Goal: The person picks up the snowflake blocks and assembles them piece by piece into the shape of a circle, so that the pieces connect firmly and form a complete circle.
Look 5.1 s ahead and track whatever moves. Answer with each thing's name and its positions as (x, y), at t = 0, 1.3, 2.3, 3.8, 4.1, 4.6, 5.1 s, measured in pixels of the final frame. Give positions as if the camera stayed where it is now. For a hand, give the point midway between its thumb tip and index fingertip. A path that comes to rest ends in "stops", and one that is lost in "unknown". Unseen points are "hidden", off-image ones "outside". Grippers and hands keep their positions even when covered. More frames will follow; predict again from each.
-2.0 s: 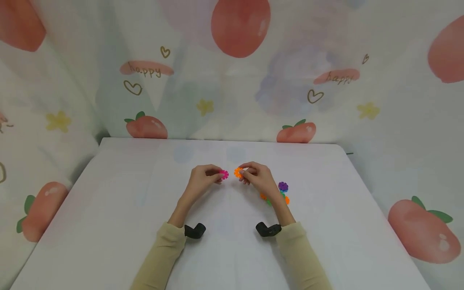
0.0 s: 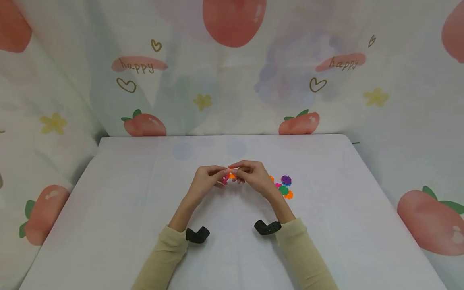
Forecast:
pink snowflake block: (225, 180) (220, 179) (224, 182) (227, 191) (226, 193) stops
orange snowflake block: (232, 174) (221, 170) (226, 174) (224, 184) (223, 185) stops
teal green snowflake block: hidden (261, 177) (234, 171) (227, 176) (224, 177) stops
orange snowflake block: (267, 191) (267, 191) (267, 191) (267, 191) (267, 191) (268, 191) (257, 182)
left hand: (237, 170) (230, 171) (234, 174) (235, 179) stops
right hand: (240, 169) (269, 176) (243, 171) (250, 174) (266, 179) (275, 189) (264, 180)

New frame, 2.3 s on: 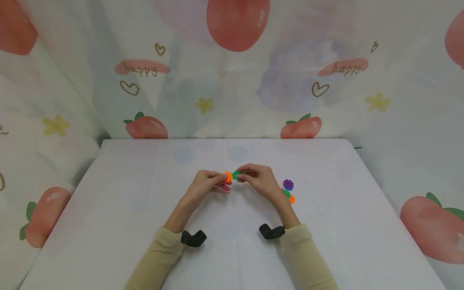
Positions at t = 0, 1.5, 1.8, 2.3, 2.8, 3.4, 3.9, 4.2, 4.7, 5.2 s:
pink snowflake block: (225, 185) (228, 195) (228, 196) (227, 199) (229, 200) (228, 200) (229, 200) (227, 201) (227, 202) (232, 208)
orange snowflake block: (228, 177) (226, 188) (225, 188) (224, 190) (226, 191) (226, 192) (226, 194) (225, 194) (226, 196) (226, 201)
teal green snowflake block: (236, 175) (229, 179) (226, 180) (225, 181) (227, 183) (228, 183) (228, 185) (228, 185) (227, 188) (228, 192)
orange snowflake block: (269, 195) (269, 195) (269, 195) (270, 194) (260, 186) (237, 177) (234, 177) (233, 179) (232, 181) (228, 186)
left hand: (236, 178) (237, 183) (233, 184) (234, 183) (236, 184) stops
right hand: (245, 175) (252, 177) (268, 183) (277, 193) (266, 184) (246, 175) (242, 175) (241, 176) (238, 177) (235, 180)

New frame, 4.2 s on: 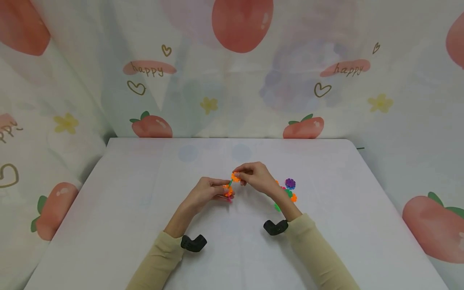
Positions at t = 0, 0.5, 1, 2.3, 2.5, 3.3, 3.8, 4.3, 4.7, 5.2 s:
pink snowflake block: (230, 199) (230, 199) (234, 205) stops
orange snowflake block: (228, 192) (229, 194) (228, 198) (228, 202) stops
teal green snowflake block: (231, 183) (230, 185) (231, 190) (229, 194) stops
orange snowflake block: (236, 177) (235, 179) (231, 184) stops
dark orange snowflake block: hidden hidden (273, 184) (273, 183) (273, 185) (251, 181) (240, 180) stops
right hand: (244, 174) (241, 175) (238, 178) (283, 183) (283, 184) (261, 181) (250, 180) (250, 179) (248, 180) (248, 184)

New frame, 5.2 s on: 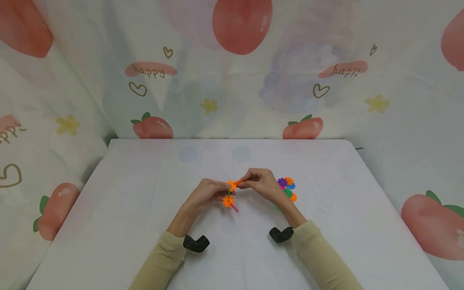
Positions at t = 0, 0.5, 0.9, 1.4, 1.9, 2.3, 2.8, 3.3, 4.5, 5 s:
teal green snowflake block: (230, 193) (232, 194) (228, 192) (224, 194) (223, 196) (225, 198) (225, 199) (226, 201) stops
orange snowflake block: (232, 186) (234, 187) (225, 185) (221, 186) (222, 188) (223, 189) (224, 190) (225, 193) (219, 194) (219, 196)
dark orange snowflake block: (239, 182) (240, 181) (227, 178) (223, 180) (225, 182) (226, 184) (227, 185) (227, 187) (221, 187) (221, 188)
light green snowflake block: (271, 194) (271, 194) (271, 194) (271, 194) (260, 190) (245, 183) (234, 179) (233, 181) (222, 180) (222, 181)
left hand: (240, 187) (241, 189) (236, 188) (230, 186) (232, 186) (234, 187) (235, 187) (236, 189) (231, 184) (230, 186)
right hand: (249, 183) (251, 182) (270, 185) (280, 194) (270, 188) (255, 181) (244, 176) (241, 178) (281, 181) (290, 181)

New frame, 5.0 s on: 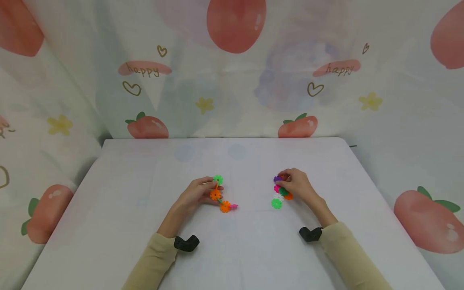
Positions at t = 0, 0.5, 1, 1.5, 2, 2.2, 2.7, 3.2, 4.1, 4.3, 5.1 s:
purple snowflake block: (278, 180) (271, 176) (251, 178) (234, 179) (227, 178) (227, 179) (228, 180) (225, 176) stops
teal green snowflake block: (283, 192) (283, 192) (283, 192) (283, 192) (283, 192) (283, 192) (283, 192) (282, 192) (281, 192) (282, 191) (259, 183)
right hand: (285, 179) (279, 177) (260, 178) (244, 178) (236, 178) (236, 179) (235, 179) (253, 178) (288, 187) (290, 190) (267, 182)

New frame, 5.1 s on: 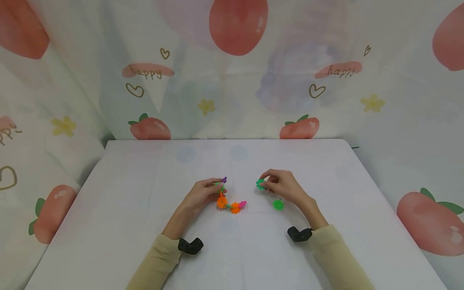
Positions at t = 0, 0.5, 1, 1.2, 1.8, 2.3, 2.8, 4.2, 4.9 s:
orange snowflake block: (235, 208) (235, 208) (235, 208) (234, 208) (233, 212) (237, 209) (239, 208) (241, 214) (241, 217)
teal green snowflake block: (228, 206) (228, 206) (228, 206) (228, 206) (226, 209) (230, 209) (232, 209) (233, 215) (234, 218)
orange snowflake block: (221, 203) (222, 203) (221, 203) (221, 203) (220, 205) (223, 206) (224, 207) (226, 212) (226, 215)
dark orange snowflake block: (221, 196) (221, 196) (221, 196) (221, 195) (219, 197) (220, 200) (221, 200) (222, 207) (222, 209)
light green snowflake block: (223, 188) (222, 188) (222, 189) (222, 189) (221, 190) (219, 193) (217, 194) (217, 199) (217, 200)
purple snowflake block: (224, 180) (225, 180) (224, 180) (224, 180) (223, 182) (221, 185) (219, 187) (219, 192) (220, 193)
teal green snowflake block: (261, 184) (242, 178) (232, 176) (230, 174) (227, 177) (223, 177) (221, 179) (221, 184) (222, 186)
orange snowflake block: (285, 180) (285, 180) (285, 180) (285, 180) (285, 180) (285, 180) (285, 180) (243, 178) (231, 183)
right hand: (268, 183) (250, 176) (240, 173) (239, 172) (235, 173) (253, 169) (284, 170) (253, 177) (240, 183)

